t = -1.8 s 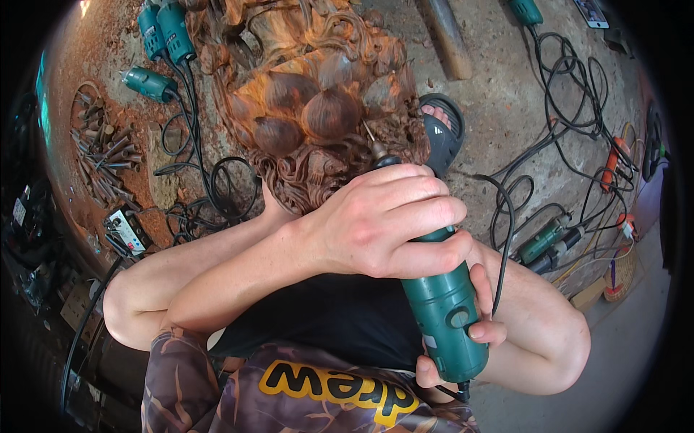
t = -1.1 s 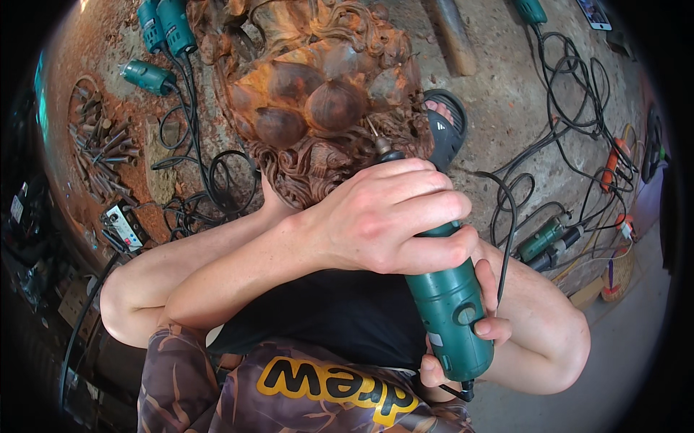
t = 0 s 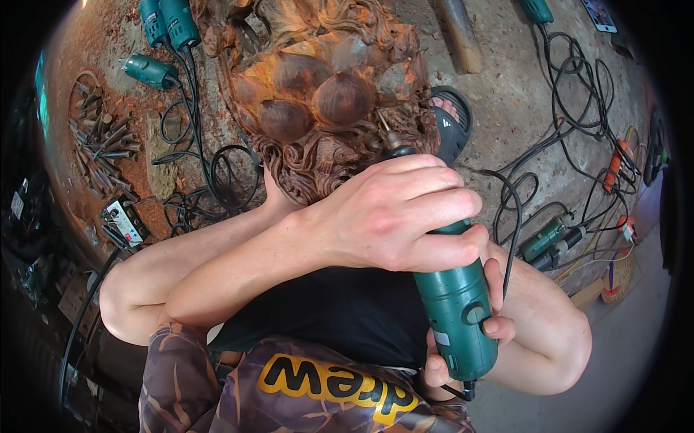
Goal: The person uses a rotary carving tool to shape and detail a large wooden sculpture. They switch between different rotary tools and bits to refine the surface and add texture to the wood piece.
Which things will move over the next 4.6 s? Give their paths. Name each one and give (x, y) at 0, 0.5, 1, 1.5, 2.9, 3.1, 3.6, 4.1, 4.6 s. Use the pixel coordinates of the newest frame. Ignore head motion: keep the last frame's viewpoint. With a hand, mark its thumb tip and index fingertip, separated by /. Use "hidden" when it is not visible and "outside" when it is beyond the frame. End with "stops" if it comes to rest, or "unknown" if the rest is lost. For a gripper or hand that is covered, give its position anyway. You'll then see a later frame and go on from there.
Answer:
green rotary carving tool: (448, 274) (448, 275) (446, 276) (429, 292) (436, 285) (431, 286) stops
left hand: (444, 247)/(466, 231) (453, 243)/(466, 232) (443, 249)/(464, 235) (439, 267)/(456, 258) (437, 260)/(459, 241) stops
right hand: (451, 387)/(471, 257) (455, 386)/(468, 256) (457, 385)/(467, 252) (463, 383)/(464, 248) (459, 366)/(438, 243) (460, 369)/(442, 241) (465, 372)/(451, 234) (463, 377)/(453, 231) (457, 382)/(448, 231)

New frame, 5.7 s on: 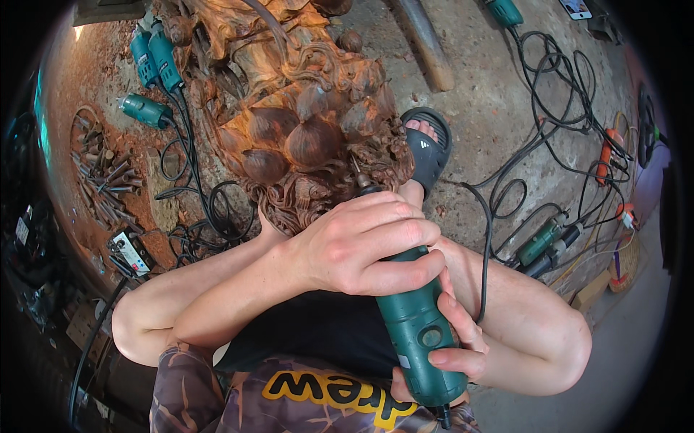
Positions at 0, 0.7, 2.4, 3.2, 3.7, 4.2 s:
green rotary carving tool: (408, 299) (422, 355) (378, 312) (393, 297) stops
left hand: (413, 270)/(430, 256) (419, 315)/(447, 323) (384, 282)/(395, 269) (398, 273)/(410, 262) (404, 269)/(417, 261) (403, 272)/(417, 262)
right hand: (440, 353)/(409, 253) (383, 421)/(441, 393) (353, 381)/(378, 366) (382, 365)/(416, 340) (393, 368)/(430, 340) (396, 367)/(435, 338)

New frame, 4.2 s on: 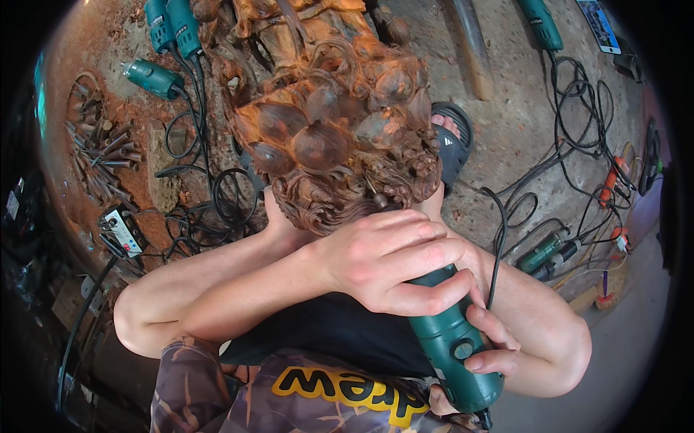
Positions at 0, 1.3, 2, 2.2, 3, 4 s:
green rotary carving tool: (436, 311) (433, 314) (428, 318) (424, 331) (424, 319) (421, 327)
left hand: (440, 280)/(463, 274) (436, 285)/(459, 276) (440, 285)/(455, 287) (441, 290)/(454, 300) (431, 294)/(449, 288) (435, 295)/(451, 299)
right hand: (431, 373)/(477, 347) (437, 370)/(479, 344) (435, 375)/(477, 350) (430, 377)/(471, 354) (437, 363)/(478, 336) (415, 377)/(448, 360)

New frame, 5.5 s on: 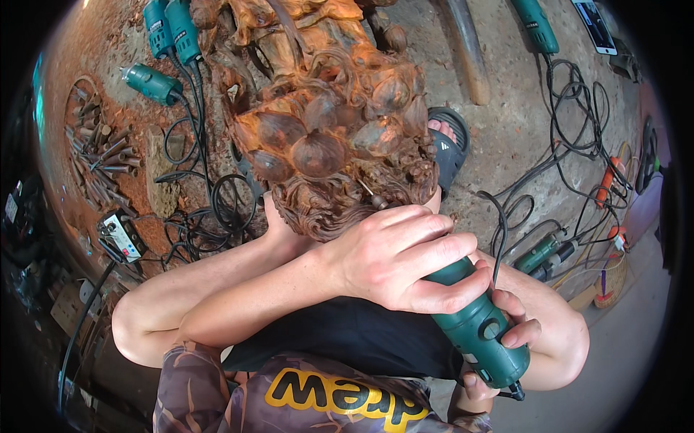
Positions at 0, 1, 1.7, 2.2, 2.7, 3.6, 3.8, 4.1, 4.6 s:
green rotary carving tool: (455, 298) (465, 294) (468, 292) (468, 291) (466, 292) (464, 295) stops
left hand: (453, 273)/(482, 270) (462, 272)/(484, 271) (463, 262)/(495, 269) (465, 261)/(497, 266) (466, 263)/(497, 268) (465, 266)/(494, 270) (464, 264)/(494, 270) (463, 263)/(492, 269) (458, 272)/(480, 271)
right hand: (457, 372)/(449, 274) (482, 380)/(458, 273) (475, 371)/(468, 251) (476, 368)/(470, 247) (478, 367)/(472, 247) (479, 368)/(471, 249) (479, 368)/(470, 250) (478, 369)/(468, 251) (477, 372)/(466, 255)

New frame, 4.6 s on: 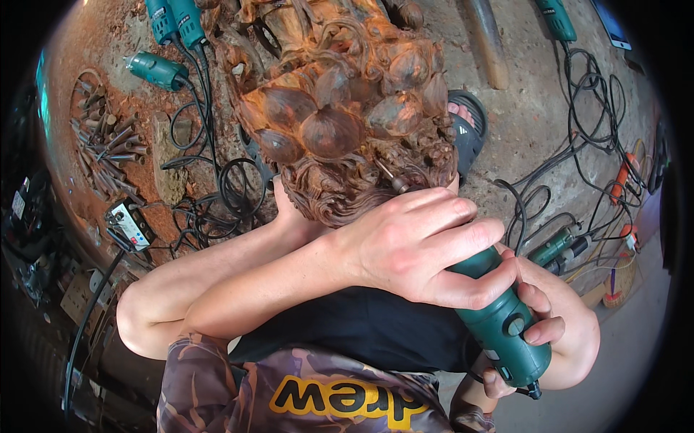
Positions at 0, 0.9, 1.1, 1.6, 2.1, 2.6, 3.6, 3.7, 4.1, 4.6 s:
green rotary carving tool: (481, 292) (470, 300) (437, 338) (414, 314) (408, 314) (430, 365) (434, 334) (434, 333) (430, 337) (441, 338)
left hand: (477, 264)/(501, 263) (468, 274)/(493, 274) (456, 306)/(469, 312) (430, 288)/(444, 288) (426, 293)/(441, 288) (450, 325)/(459, 340) (450, 298)/(465, 297) (451, 298)/(466, 298) (462, 305)/(454, 297) (460, 310)/(450, 298)
right hand: (494, 373)/(485, 246) (471, 382)/(471, 273) (404, 396)/(459, 368) (367, 381)/(393, 377) (362, 378)/(377, 377) (384, 416)/(400, 411) (432, 419)/(431, 318) (439, 418)/(426, 322) (411, 410)/(401, 364) (406, 414)/(414, 407)

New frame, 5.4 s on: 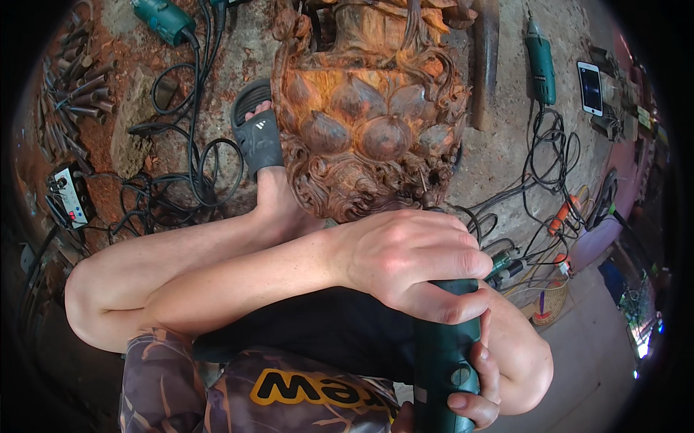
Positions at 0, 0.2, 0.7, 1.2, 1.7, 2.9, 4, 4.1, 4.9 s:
green rotary carving tool: (446, 329) (446, 333) (448, 328) (451, 324) (449, 325) (448, 325) (421, 338) (422, 337) (431, 322)
left hand: (469, 302)/(467, 286) (468, 302)/(466, 296) (469, 304)/(468, 284) (476, 294)/(470, 283) (471, 299)/(476, 275) (472, 299)/(478, 273) (446, 305)/(457, 307) (446, 304)/(456, 305) (452, 290)/(465, 285)
right hand: (416, 387)/(427, 394) (421, 384)/(429, 390) (420, 381)/(425, 389) (430, 391)/(452, 378) (424, 385)/(437, 385) (443, 385)/(454, 336) (414, 400)/(451, 368) (411, 400)/(447, 371) (432, 387)/(463, 372)

